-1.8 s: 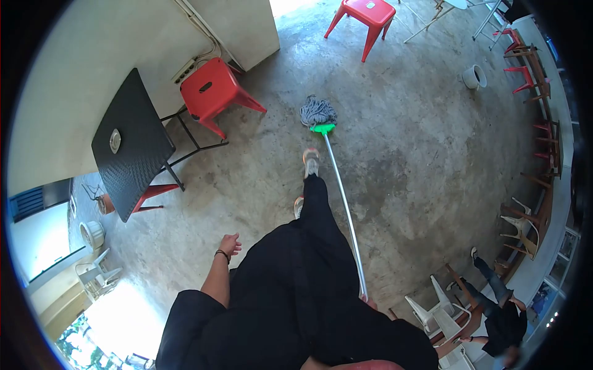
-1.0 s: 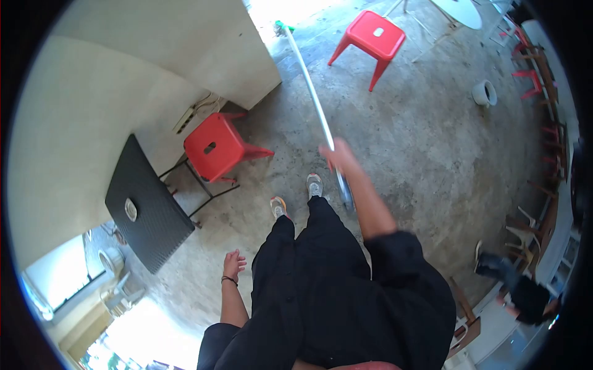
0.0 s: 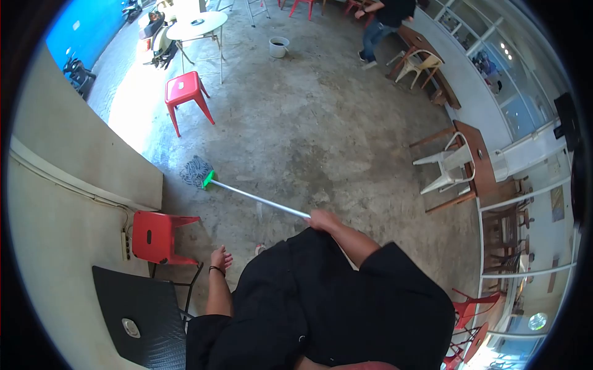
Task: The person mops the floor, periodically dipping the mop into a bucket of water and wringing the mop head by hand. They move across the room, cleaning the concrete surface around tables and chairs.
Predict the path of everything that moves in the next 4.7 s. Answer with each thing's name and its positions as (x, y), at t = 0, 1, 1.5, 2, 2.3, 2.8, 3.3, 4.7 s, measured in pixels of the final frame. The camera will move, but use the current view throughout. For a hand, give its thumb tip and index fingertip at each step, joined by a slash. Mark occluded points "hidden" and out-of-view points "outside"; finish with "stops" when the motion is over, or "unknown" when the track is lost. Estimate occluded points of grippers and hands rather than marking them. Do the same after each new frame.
string mop with green head and silver handle: (250, 196) (370, 268) (331, 200) (344, 228) (353, 285) (359, 274) (350, 185) (362, 208)
left hand: (223, 245)/(226, 249) (305, 325)/(300, 330) (299, 293)/(299, 299) (316, 287)/(313, 290) (317, 313)/(315, 315) (309, 312)/(304, 315) (287, 286)/(284, 289) (304, 281)/(301, 284)
right hand: (305, 219)/(313, 220) (426, 317)/(432, 321) (353, 234)/(351, 237) (375, 266)/(376, 274) (387, 347)/(388, 351) (380, 327)/(380, 334) (356, 210)/(353, 216) (364, 227)/(361, 234)

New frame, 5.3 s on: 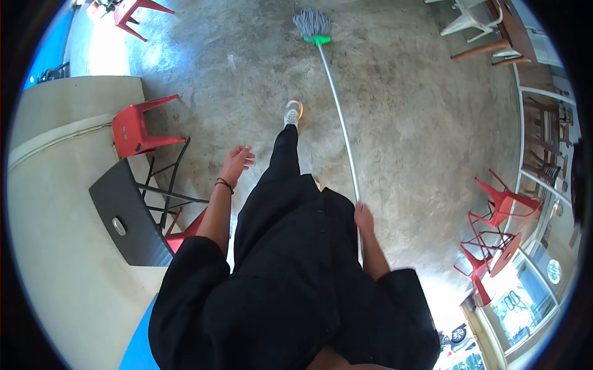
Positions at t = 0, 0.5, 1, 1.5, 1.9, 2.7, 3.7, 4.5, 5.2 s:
string mop with green head and silver handle: (340, 115) (343, 178) (343, 58) (335, 147) (337, 239) (251, 114) (304, 233) (176, 134) (269, 225)
left hand: (248, 147)/(251, 150) (263, 187)/(264, 188) (236, 163)/(238, 167) (256, 214)/(258, 214) (268, 261)/(270, 259) (206, 233)/(210, 233) (240, 270)/(237, 265) (173, 247)/(165, 244) (202, 263)/(197, 258)
right hand: (359, 202)/(360, 209) (352, 302)/(351, 309) (349, 98)/(346, 107) (345, 214)/(346, 217) (359, 326)/(361, 330) (260, 140)/(263, 149) (345, 315)/(352, 317) (200, 164)/(207, 173) (326, 319)/(332, 323)

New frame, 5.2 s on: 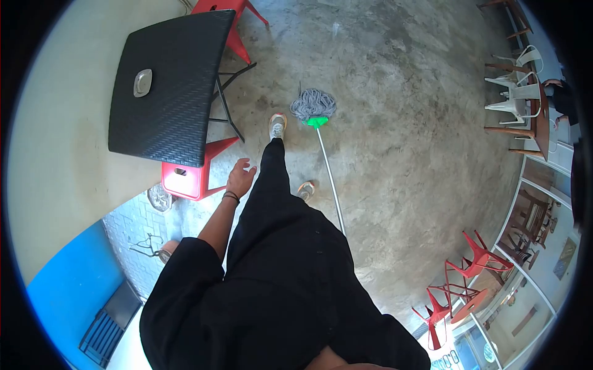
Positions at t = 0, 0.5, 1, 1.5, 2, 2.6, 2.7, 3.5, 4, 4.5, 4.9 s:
string mop with green head and silver handle: (329, 172) (296, 28) (296, 61) (312, 193) (297, 102) (290, 97) (300, 130) (320, 162) (323, 29) (322, 154) (329, 148)
left hand: (254, 169)/(247, 161) (227, 109)/(224, 105) (215, 130)/(211, 124) (235, 195)/(231, 187) (204, 160)/(201, 153) (204, 166)/(202, 159) (212, 179)/(209, 170) (247, 160)/(244, 154) (209, 107)/(208, 103) (247, 147)/(245, 140) (263, 126)/(261, 120)
right hand: (355, 296)/(357, 305) (311, 72)/(314, 87) (309, 112)/(311, 128) (334, 314)/(336, 321) (310, 177)/(312, 197) (293, 173)/(292, 186) (306, 206)/(305, 214) (318, 255)/(316, 272) (327, 69)/(325, 82) (319, 275)/(317, 283) (320, 262)/(317, 276)

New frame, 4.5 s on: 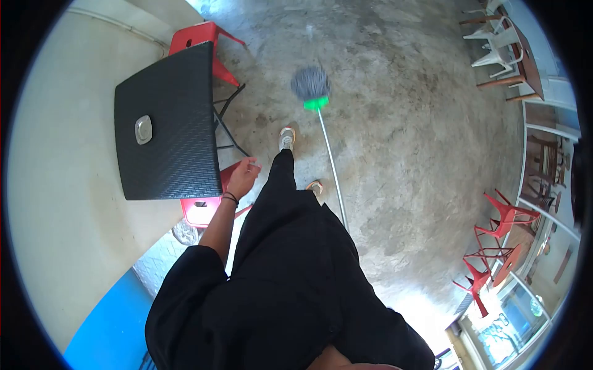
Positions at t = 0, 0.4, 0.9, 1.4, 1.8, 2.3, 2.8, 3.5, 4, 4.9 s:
string mop with green head and silver handle: (331, 155) (336, 148) outside (332, 80) (337, 101) outside outside (324, 2) outside (323, 11)
left hand: (260, 167)/(256, 161) (269, 143)/(266, 138) (225, 67)/(224, 68) outside unknown
right hand: (355, 271)/(355, 278) (353, 258)/(354, 271) (320, 19)/(317, 28) (354, 165)/(355, 189) (364, 230)/(363, 249) (330, 28)/(329, 41) (326, 1)/(324, 12) (346, 42)/(349, 61) outside (320, 73)/(316, 94)

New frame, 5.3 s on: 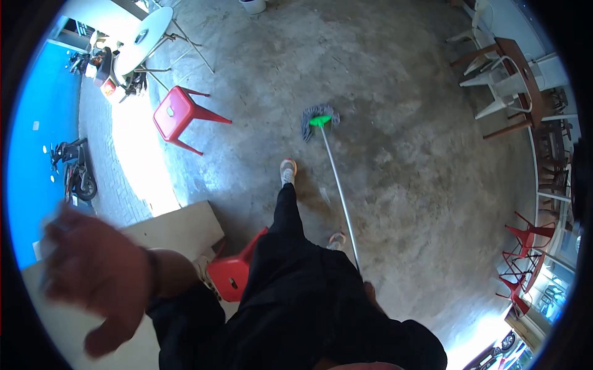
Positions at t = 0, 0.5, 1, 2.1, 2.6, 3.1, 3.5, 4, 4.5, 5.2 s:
string mop with green head and silver handle: (338, 183) (289, 47) (317, 165) (305, 20) (280, 141) (284, 112) outside outside outside outside
left hand: (94, 355)/(52, 288) (139, 36)/(193, 10) (84, 163)/(131, 248) (210, 87)/(210, 98) (210, 99)/(206, 107) (215, 74)/(215, 80) outside outside outside outside
right hand: (359, 276)/(361, 286) (302, 79)/(301, 86) (326, 263)/(329, 274) (308, 39)/(304, 49) (246, 241)/(248, 252) (240, 198)/(240, 211) outside outside outside (304, 17)/(308, 19)

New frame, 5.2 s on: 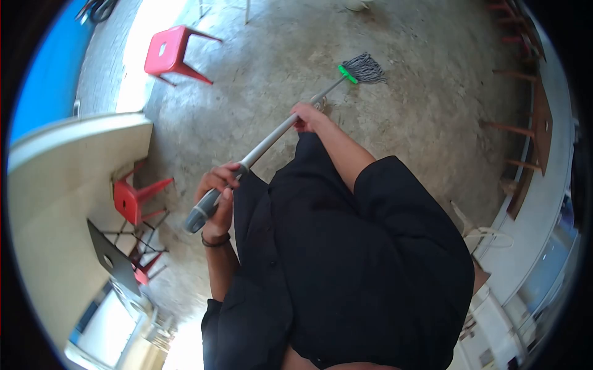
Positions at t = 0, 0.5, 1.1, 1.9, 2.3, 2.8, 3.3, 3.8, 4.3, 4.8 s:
string mop with green head and silver handle: (289, 121) (196, 217) (106, 171) (66, 229) (76, 200) (65, 149) (44, 170) (67, 220) (120, 259) (150, 255)
left hand: (232, 190)/(227, 188) (170, 312)/(168, 305) (96, 221)/(90, 221) (63, 307)/(64, 301) (49, 246)/(51, 240) (39, 183)/(40, 181) (24, 225)/(27, 226) (63, 280)/(63, 283) (112, 308)/(113, 304) (148, 315)/(150, 312)
right hand: (292, 110)/(291, 116) (209, 189)/(213, 193) (123, 159)/(125, 158) (88, 210)/(90, 212) (107, 175)/(108, 174) (90, 138)/(90, 137) (65, 156)/(67, 158) (84, 182)/(88, 181) (137, 235)/(140, 233) (170, 231)/(171, 231)

